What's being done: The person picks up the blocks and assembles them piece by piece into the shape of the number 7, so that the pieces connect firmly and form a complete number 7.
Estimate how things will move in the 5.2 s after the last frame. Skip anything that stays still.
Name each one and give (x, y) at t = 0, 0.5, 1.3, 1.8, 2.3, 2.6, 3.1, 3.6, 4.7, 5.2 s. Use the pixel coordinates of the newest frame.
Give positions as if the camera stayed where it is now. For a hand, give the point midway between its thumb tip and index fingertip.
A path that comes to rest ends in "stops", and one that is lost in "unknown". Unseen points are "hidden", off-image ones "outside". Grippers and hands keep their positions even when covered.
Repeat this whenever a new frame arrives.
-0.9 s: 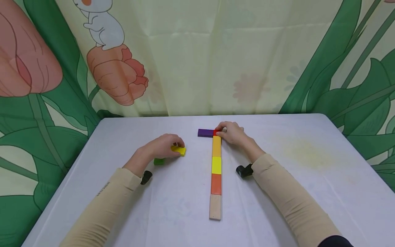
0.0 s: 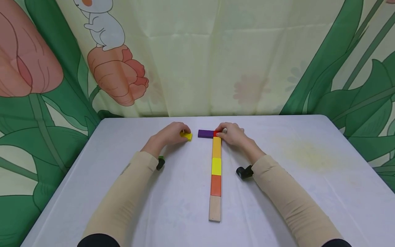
left hand: (190, 137) (192, 134) (196, 133) (197, 133) unknown

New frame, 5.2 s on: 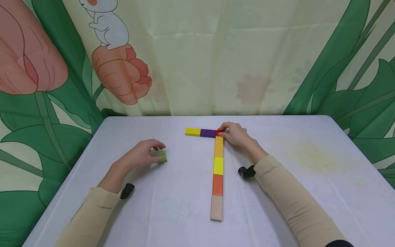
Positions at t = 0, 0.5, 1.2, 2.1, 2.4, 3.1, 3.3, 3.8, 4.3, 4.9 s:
small green block: (162, 158) (162, 157) (169, 146) (178, 132) (180, 131) stops
left hand: (166, 155) (165, 159) (171, 147) (181, 132) (183, 132) (184, 131) stops

